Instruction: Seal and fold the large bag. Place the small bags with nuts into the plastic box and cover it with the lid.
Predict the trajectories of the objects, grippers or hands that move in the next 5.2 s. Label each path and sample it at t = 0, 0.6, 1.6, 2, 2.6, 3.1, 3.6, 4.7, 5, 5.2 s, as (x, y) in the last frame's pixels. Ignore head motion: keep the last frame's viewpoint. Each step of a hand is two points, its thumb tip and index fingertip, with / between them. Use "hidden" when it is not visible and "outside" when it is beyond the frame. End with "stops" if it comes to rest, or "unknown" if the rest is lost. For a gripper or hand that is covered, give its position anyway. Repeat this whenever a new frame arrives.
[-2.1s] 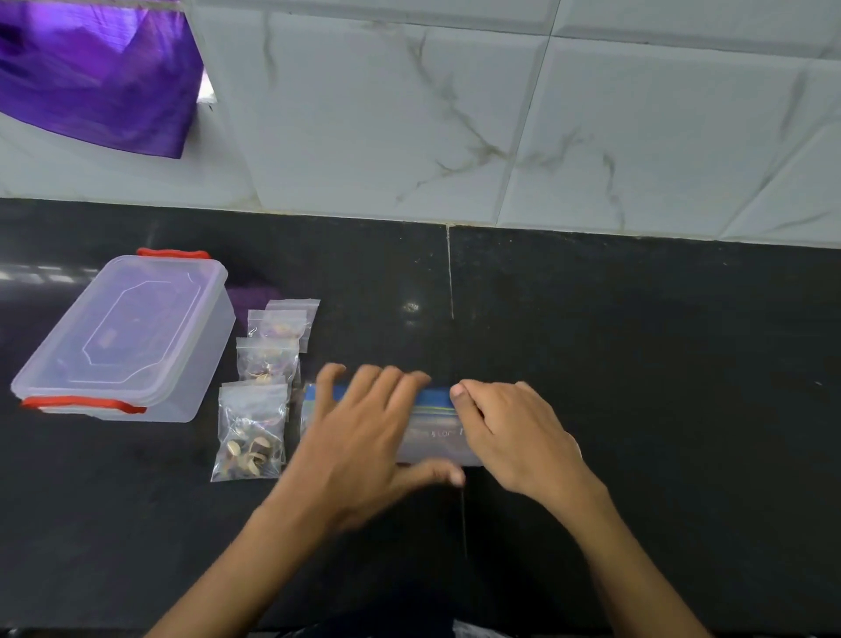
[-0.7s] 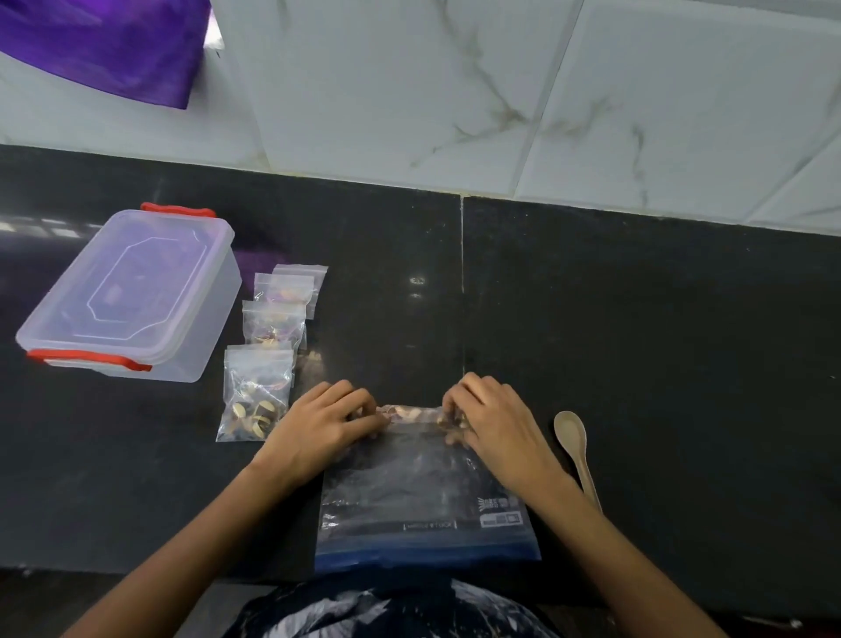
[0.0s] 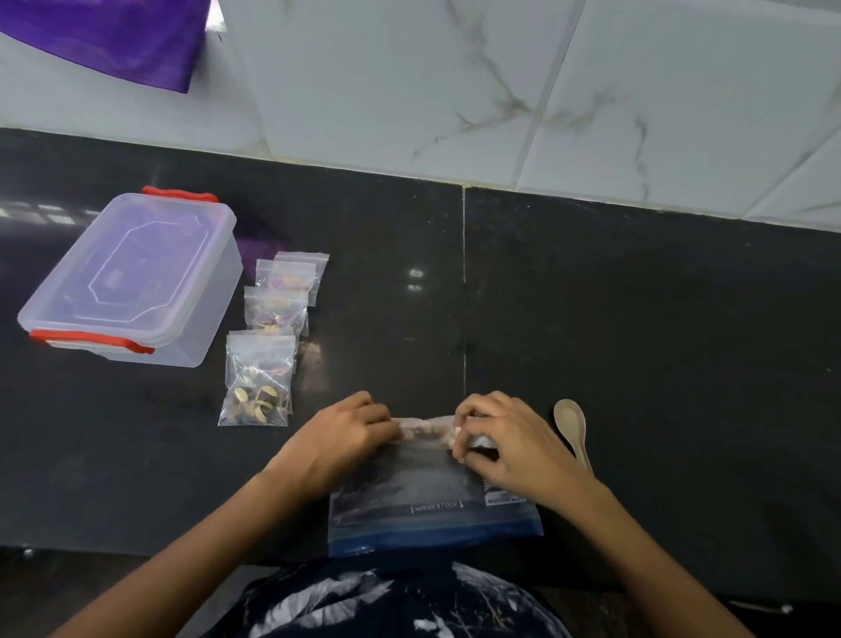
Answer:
large zip bag with blue seal: (431, 484) (421, 501) (428, 515) (425, 517) (383, 316) (347, 312) stops
clear plastic box with red handles: (139, 289) (139, 289) (139, 289) (139, 289) (139, 289) (139, 289) (139, 289) (166, 283) (151, 283) (122, 266)
clear plastic lid: (133, 266) (133, 266) (133, 266) (133, 266) (133, 266) (133, 266) (133, 266) (158, 266) (140, 268) (114, 261)
left hand: (379, 443)/(389, 446) (392, 463)/(409, 441) (373, 512)/(412, 472) (353, 514)/(388, 490) (367, 369)/(371, 336) (344, 352)/(354, 335) (334, 362)/(331, 327) (104, 316)/(26, 349) (109, 318)/(41, 327) (65, 308)/outside
right hand: (461, 453)/(454, 457) (477, 477)/(451, 458) (457, 539)/(452, 505) (476, 537)/(456, 510) (381, 356)/(378, 336) (368, 357)/(348, 328) (345, 364)/(343, 335) (184, 206)/(192, 183) (195, 209)/(191, 191) (201, 201)/(185, 178)

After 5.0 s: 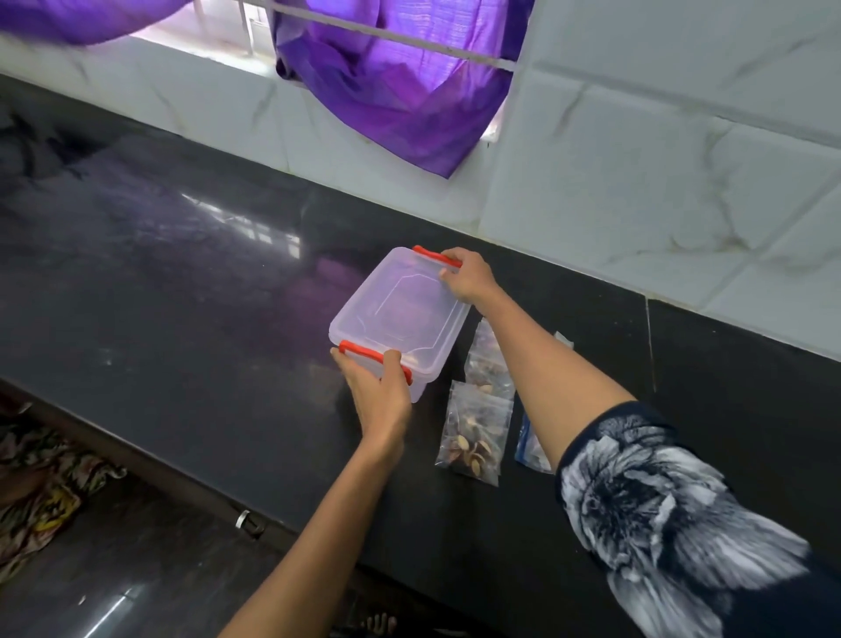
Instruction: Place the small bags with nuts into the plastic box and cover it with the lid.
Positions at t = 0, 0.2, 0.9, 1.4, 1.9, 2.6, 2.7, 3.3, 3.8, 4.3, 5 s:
clear plastic box with red handles: (402, 322) (398, 306) (648, 481) (666, 567) (661, 572) (666, 572) (666, 572) (661, 574) (668, 575) (673, 575) (681, 576)
clear plastic lid: (402, 309) (397, 300) (651, 478) (666, 569) (657, 573) (658, 573) (657, 572) (645, 574) (651, 569) (658, 570) (665, 571)
left hand: (394, 347)/(334, 339) (377, 332)/(320, 318) (563, 407)/(542, 372) (583, 478)/(554, 441) (566, 472)/(576, 512) (593, 497)/(559, 445) (588, 496)/(558, 445) (589, 496)/(559, 461) (545, 496)/(583, 512) (566, 503)/(600, 519) (603, 512)/(581, 502)
right hand: (447, 271)/(442, 255) (465, 268)/(452, 246) (788, 466)/(787, 445) (802, 566)/(796, 544) (802, 574)/(786, 526) (814, 581)/(786, 534) (812, 582)/(785, 536) (819, 607)/(814, 577) (798, 606)/(778, 615) (798, 609)/(742, 600) (800, 613)/(758, 607)

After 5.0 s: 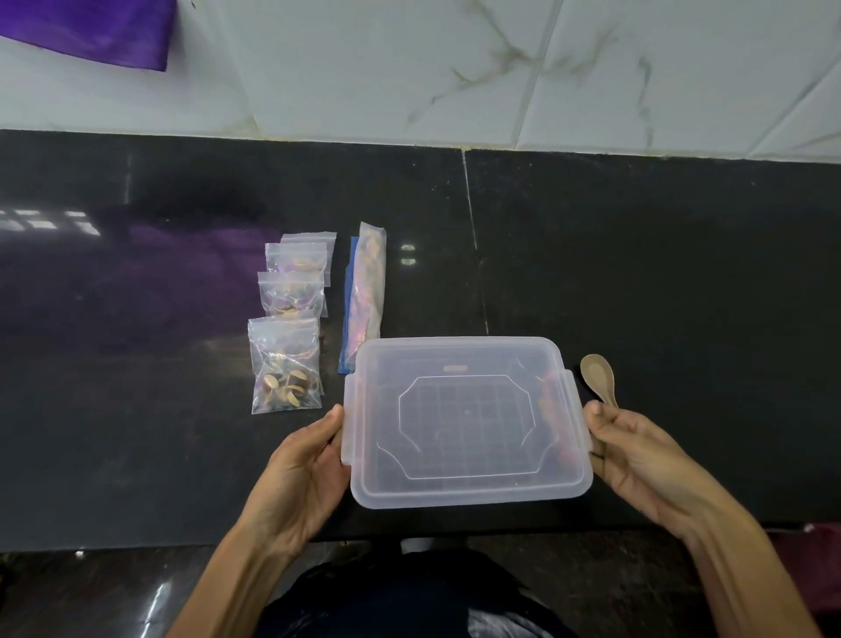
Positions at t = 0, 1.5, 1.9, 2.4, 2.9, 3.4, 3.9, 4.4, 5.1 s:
clear plastic lid: (467, 422) (461, 423) (462, 413) (459, 406) (483, 283) (490, 285) (487, 293) stops
left hand: (353, 410)/(379, 395) (356, 448)/(355, 446) (355, 457)/(355, 457) (326, 404)/(354, 426) (360, 302)/(376, 315) (411, 286)/(405, 285) (410, 296)/(405, 293) (352, 297)/(349, 295) (373, 332)/(353, 304)
right hand: (576, 407)/(547, 416) (569, 416)/(540, 410) (562, 435)/(538, 416) (569, 394)/(558, 401) (612, 290)/(599, 281) (569, 299)/(562, 289) (567, 304)/(565, 292) (477, 250)/(473, 239) (377, 263)/(336, 248)

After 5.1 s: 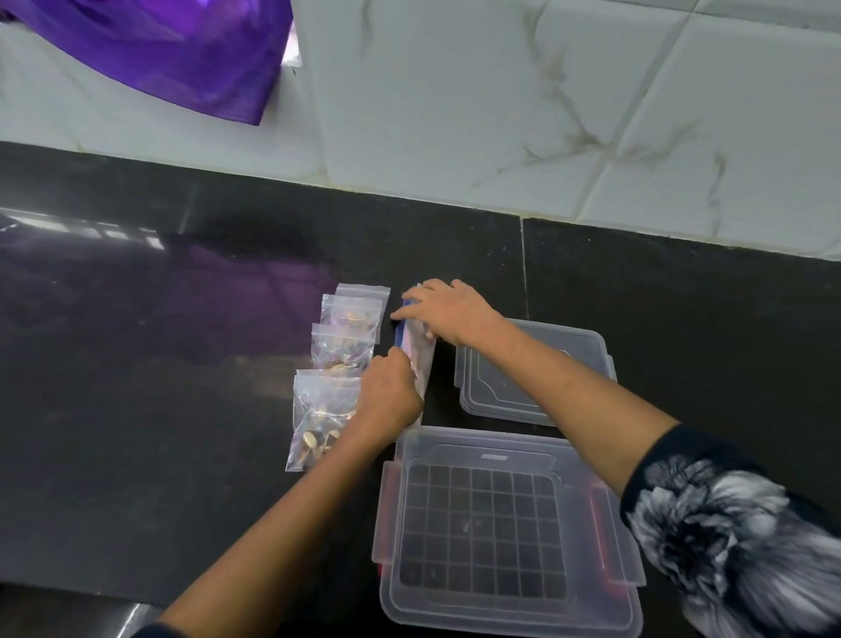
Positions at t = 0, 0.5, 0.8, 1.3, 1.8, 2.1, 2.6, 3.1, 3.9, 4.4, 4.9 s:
large zip bag with blue seal: (415, 349) (429, 344) (494, 341) (514, 496) (504, 500) (503, 503) (484, 503) stops
small bag of nuts: (322, 418) (322, 418) (322, 418) (322, 418) (322, 418) (322, 418) (322, 418) (322, 418) (322, 410) (372, 434) (455, 550)
left hand: (415, 397)/(399, 364) (421, 389)/(405, 353) (447, 356)/(431, 318) (456, 501)/(453, 466) (458, 469)/(460, 452) (425, 476)/(442, 463) (400, 501)/(420, 477) (310, 440)/(275, 410) (320, 445)/(299, 421) (355, 492)/(355, 433) (434, 532)/(428, 529)
right hand: (427, 325)/(389, 305) (447, 315)/(439, 306) (553, 309)/(542, 319) (573, 483)/(564, 472) (534, 474)/(524, 458) (544, 495)/(526, 467) (504, 468)/(491, 456) (333, 418)/(360, 401) (346, 426)/(355, 402) (397, 460)/(400, 420) (461, 543)/(469, 537)

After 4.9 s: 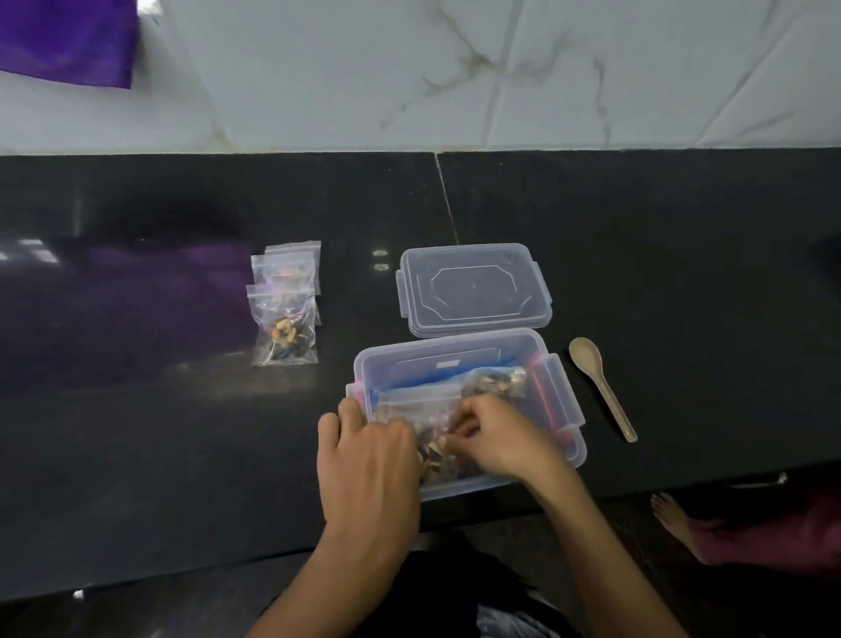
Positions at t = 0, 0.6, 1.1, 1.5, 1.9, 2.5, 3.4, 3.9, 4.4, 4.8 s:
pair of small bags of nuts: (284, 316) (284, 316) (287, 315) (288, 288) (288, 294) (409, 289) (491, 415) (494, 424) stops
small bag of nuts: (296, 253) (296, 253) (296, 253) (296, 253) (296, 253) (296, 253) (296, 253) (296, 253) (292, 271) (283, 266)
left hand: (405, 433)/(400, 434) (286, 348)/(258, 332) (290, 339)/(275, 344) (284, 296)/(270, 298) (290, 315)/(264, 311) (407, 312)/(391, 301) (497, 431)/(476, 428) (304, 312)/(300, 317) (283, 276)/(271, 300) (289, 281)/(284, 290)
right hand: (433, 442)/(439, 435) (342, 320)/(349, 309) (297, 343)/(319, 348) (299, 294)/(313, 305) (298, 308)/(305, 309) (440, 318)/(428, 313) (510, 417)/(514, 412) (375, 285)/(373, 283) (303, 269)/(321, 267) (296, 269)/(300, 277)

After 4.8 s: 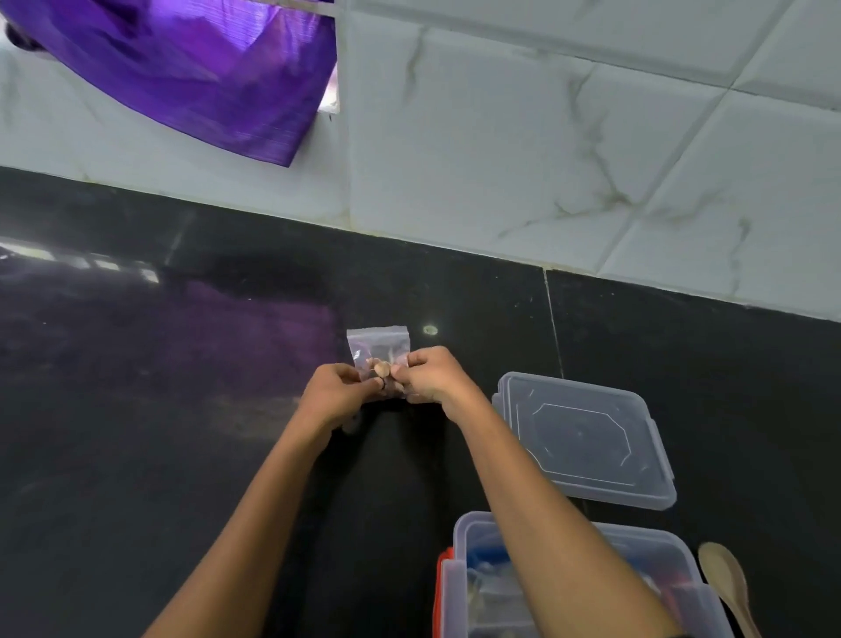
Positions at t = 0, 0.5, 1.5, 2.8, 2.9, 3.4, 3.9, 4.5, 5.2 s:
clear plastic box with red handles: (578, 595) (578, 595) (578, 595) (578, 595) (578, 595) (578, 595) (578, 595) outside (574, 635)
clear plastic lid: (585, 438) (585, 438) (585, 438) (585, 411) (598, 441) outside outside outside outside
small bag of nuts: (380, 362) (536, 486) outside outside outside hidden hidden hidden hidden
left hand: (383, 379)/(374, 388) (524, 534)/(503, 505) outside (493, 393)/(483, 375) (493, 422)/(480, 395) outside/(465, 617) (500, 591)/(466, 541) (479, 498)/(472, 546) (459, 540)/(478, 563)
right hand: (391, 367)/(392, 375) (556, 472)/(543, 470) (554, 613)/(551, 574) (683, 435)/(685, 419) (711, 470)/(710, 439) outside (718, 613)/(717, 586) (673, 500)/(649, 528) (710, 582)/(685, 583)

